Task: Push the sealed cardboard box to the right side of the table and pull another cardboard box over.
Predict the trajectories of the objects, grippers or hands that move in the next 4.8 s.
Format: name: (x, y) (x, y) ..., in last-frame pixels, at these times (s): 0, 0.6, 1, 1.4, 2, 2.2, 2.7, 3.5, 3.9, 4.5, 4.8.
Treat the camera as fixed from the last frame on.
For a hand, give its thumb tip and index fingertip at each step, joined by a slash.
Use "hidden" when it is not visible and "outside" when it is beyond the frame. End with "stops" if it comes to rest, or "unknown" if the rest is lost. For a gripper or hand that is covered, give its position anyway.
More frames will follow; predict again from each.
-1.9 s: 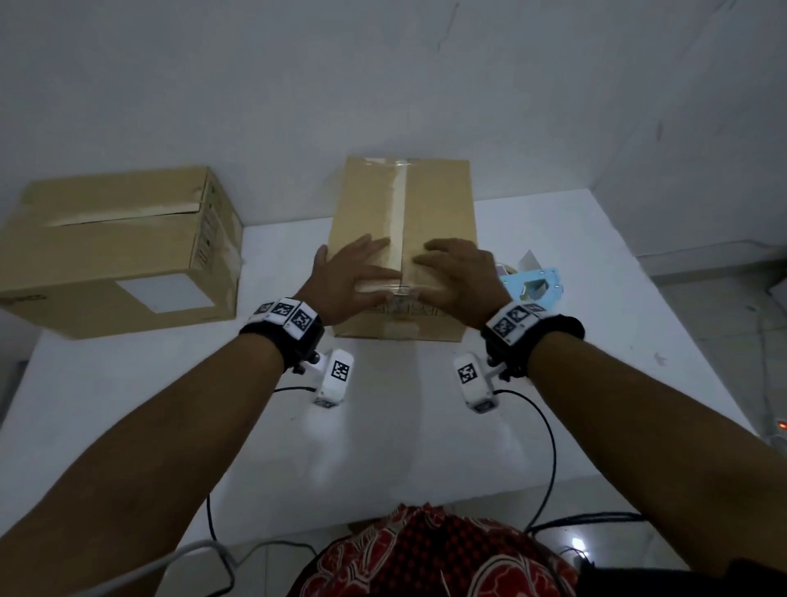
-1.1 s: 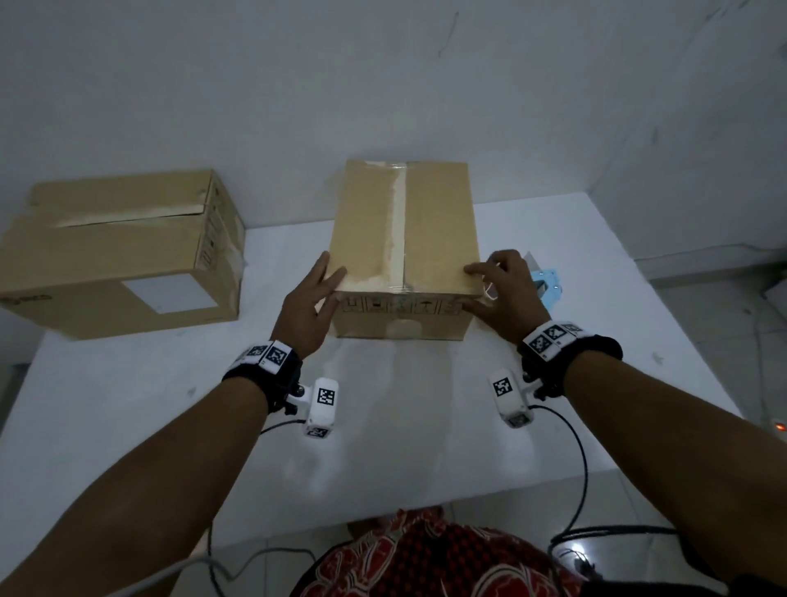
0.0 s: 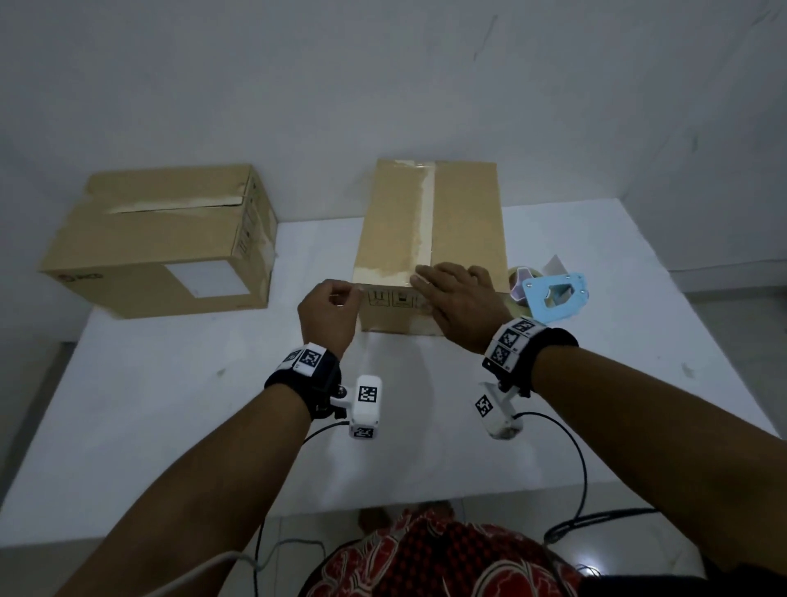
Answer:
brown cardboard box: (432, 244) (431, 244) (426, 244) (423, 244) (416, 246) (416, 247) (436, 246) (483, 229) (531, 218) (557, 217) (559, 215)
left hand: (356, 287)/(352, 288) (395, 271)/(354, 246) (379, 272)/(340, 257) (414, 261)/(335, 292) (401, 269)/(333, 282) (391, 270)/(325, 273) (399, 256)/(367, 247) (458, 231)/(425, 206) (498, 214)/(461, 202) (540, 205)/(504, 197) (515, 204)/(483, 204)
right hand: (432, 307)/(416, 280) (484, 298)/(470, 263) (485, 304)/(469, 270) (476, 218)/(485, 196) (473, 210)/(512, 178) (478, 215)/(516, 176) (507, 216)/(539, 209) (561, 218)/(589, 223) (615, 207)/(645, 222) (650, 209)/(682, 228) (632, 294)/(640, 298)

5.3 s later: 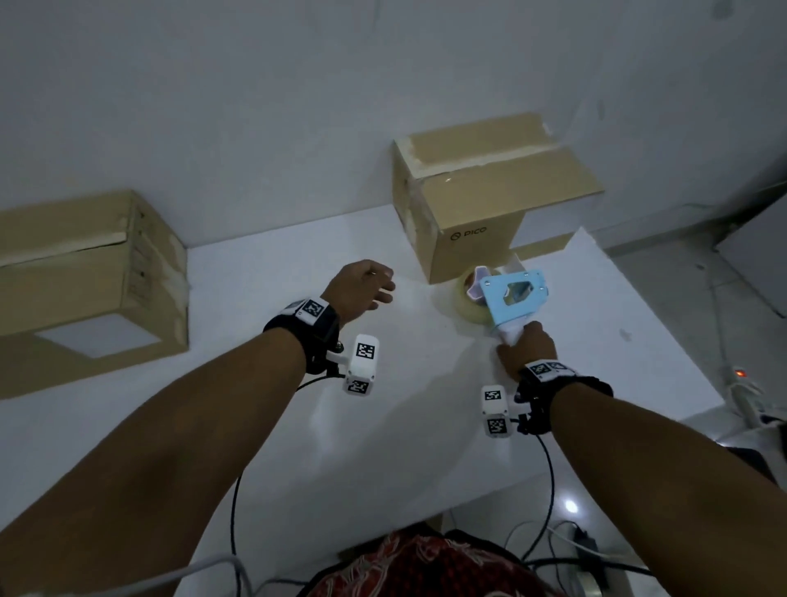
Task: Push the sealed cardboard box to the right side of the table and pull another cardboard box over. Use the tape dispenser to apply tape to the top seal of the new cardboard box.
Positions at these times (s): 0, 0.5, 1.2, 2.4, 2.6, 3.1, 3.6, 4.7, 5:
brown cardboard box: (86, 289) (86, 289) (117, 288) (272, 291) (279, 293) (275, 300) (253, 312) stops
blue tape dispenser: (507, 297) (397, 293) (134, 213) (346, 226) (354, 228) (301, 164) (185, 182) (154, 198) (154, 198)
left hand: (386, 273)/(391, 279) (269, 277)/(279, 279) outside (127, 310)/(118, 278) (141, 309)/(129, 279) (147, 313)/(135, 286) (110, 244)/(164, 271) (113, 280)/(117, 278) (99, 257)/(123, 254)
right hand: (502, 349)/(521, 338) (408, 340)/(415, 341) (120, 276)/(135, 263) (339, 289)/(349, 288) (354, 287)/(364, 288) (315, 222)/(323, 227) (211, 247)/(233, 254) (187, 253)/(211, 263) (194, 251)/(202, 259)

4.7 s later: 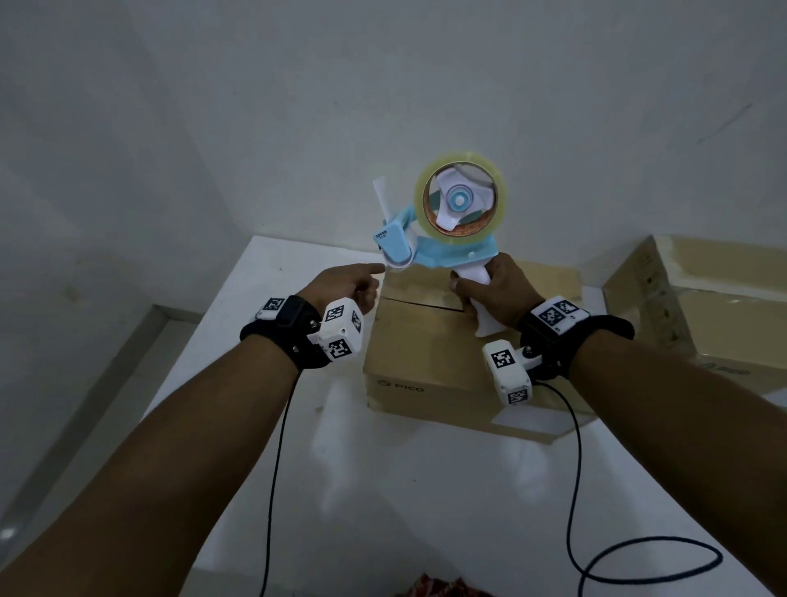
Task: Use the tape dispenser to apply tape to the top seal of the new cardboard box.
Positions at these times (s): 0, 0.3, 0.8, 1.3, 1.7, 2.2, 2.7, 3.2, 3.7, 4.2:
blue tape dispenser: (450, 227) (448, 225) (450, 226) (436, 237) (442, 231) (440, 234) (416, 252) (415, 258) (410, 259) (417, 266)
left hand: (379, 277)/(382, 277) (387, 258)/(404, 262) (400, 269)/(405, 260) (390, 276)/(390, 277) (394, 264)/(390, 270) (369, 274)/(364, 277) (366, 289)/(373, 296) (365, 297)/(367, 309) (367, 310)/(376, 298) (407, 337)/(385, 292)
right hand: (452, 281)/(465, 297) (454, 280)/(462, 291) (452, 281)/(465, 293) (447, 286)/(460, 291) (446, 283)/(458, 298) (444, 288)/(459, 309) (449, 292)/(454, 297) (449, 297)/(447, 289) (448, 298)/(447, 287) (458, 308)/(460, 298)

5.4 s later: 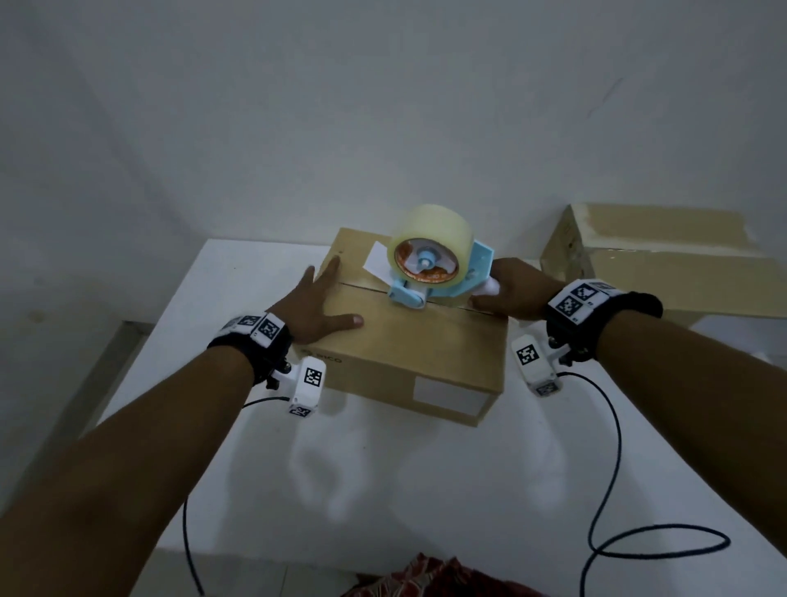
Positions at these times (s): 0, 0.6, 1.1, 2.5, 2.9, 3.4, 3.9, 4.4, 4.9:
brown cardboard box: (406, 327) (401, 327) (398, 325) (388, 315) (393, 317) (396, 320) (393, 314) (389, 307) (396, 328)
blue tape dispenser: (433, 263) (480, 279) (477, 290) (541, 307) (537, 321) (530, 322) (555, 309) (576, 291) (595, 277)
left hand: (364, 322)/(336, 259) (362, 329)/(336, 262) (366, 334)/(325, 255) (444, 349)/(419, 282) (446, 350)/(421, 282) (445, 353)/(422, 285) (454, 347)/(435, 279) (485, 334)/(490, 308) (466, 339)/(461, 284)
right hand: (467, 296)/(474, 293) (503, 314)/(508, 319) (504, 329)/(510, 326) (557, 358)/(568, 357) (559, 370)/(562, 361) (568, 358)/(572, 354) (557, 361)/(563, 354) (531, 344)/(537, 348) (539, 330)/(546, 337)

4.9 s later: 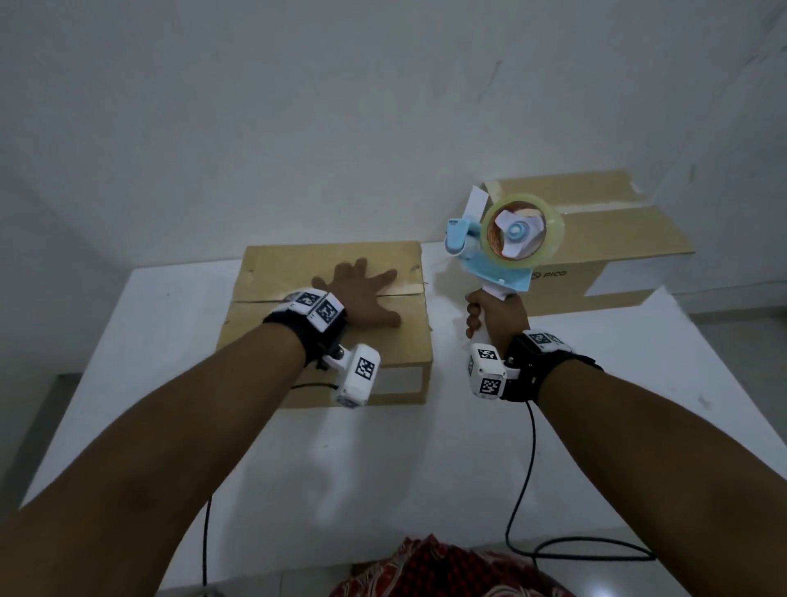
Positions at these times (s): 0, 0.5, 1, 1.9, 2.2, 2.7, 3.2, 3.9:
brown cardboard box: (330, 320) (342, 332) (354, 336) (354, 343) (352, 343) (353, 346) (358, 349) (350, 339)
blue tape dispenser: (507, 244) (480, 214) (446, 196) (424, 185) (422, 199) (423, 207) (441, 226) (449, 236)
left hand: (402, 321)/(391, 270) (398, 328)/(387, 265) (396, 274)/(379, 237) (409, 274)/(388, 220) (407, 272)/(390, 220) (409, 272)/(401, 239) (409, 276)/(406, 243) (412, 304)/(412, 246)
right hand: (468, 301)/(475, 306) (455, 271)/(463, 280) (439, 253)/(450, 266) (421, 241)/(428, 249) (421, 255)/(427, 260) (426, 261)/(429, 266) (440, 286)/(442, 286) (443, 301)/(447, 309)

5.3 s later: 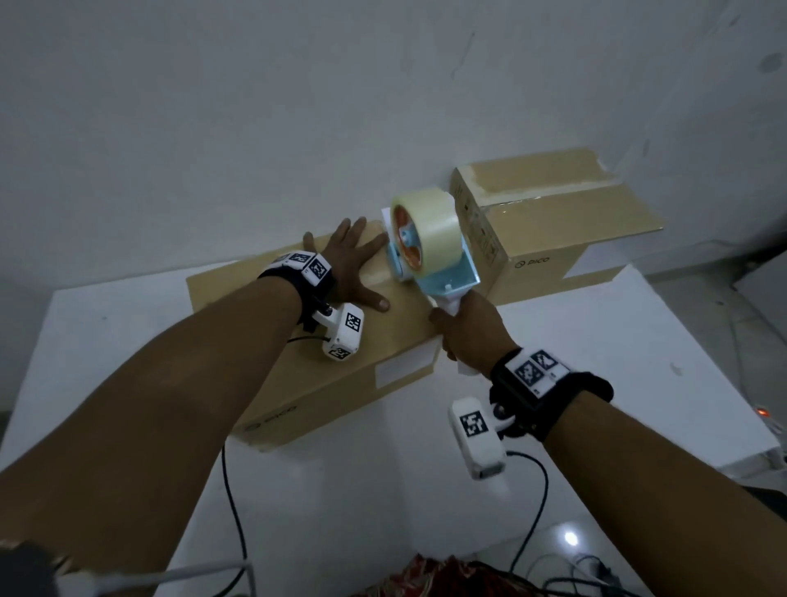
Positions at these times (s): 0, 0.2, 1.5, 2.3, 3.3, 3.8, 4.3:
brown cardboard box: (317, 332) (317, 332) (309, 314) (309, 318) (311, 317) (304, 318) (305, 320)
blue tape dispenser: (430, 249) (434, 261) (457, 305) (459, 352) (477, 267) (471, 266) (453, 277)
left hand: (388, 311)/(384, 236) (389, 311)/(384, 236) (392, 348)/(391, 260) (392, 350)/(403, 267) (437, 322)/(418, 269) (418, 286)/(405, 262) (390, 256)/(385, 242)
right hand: (432, 313)/(441, 320) (436, 326)/(446, 330) (457, 367)/(467, 383) (473, 404)/(476, 402) (432, 298)/(433, 318) (427, 306)/(432, 322) (417, 293)/(419, 326)

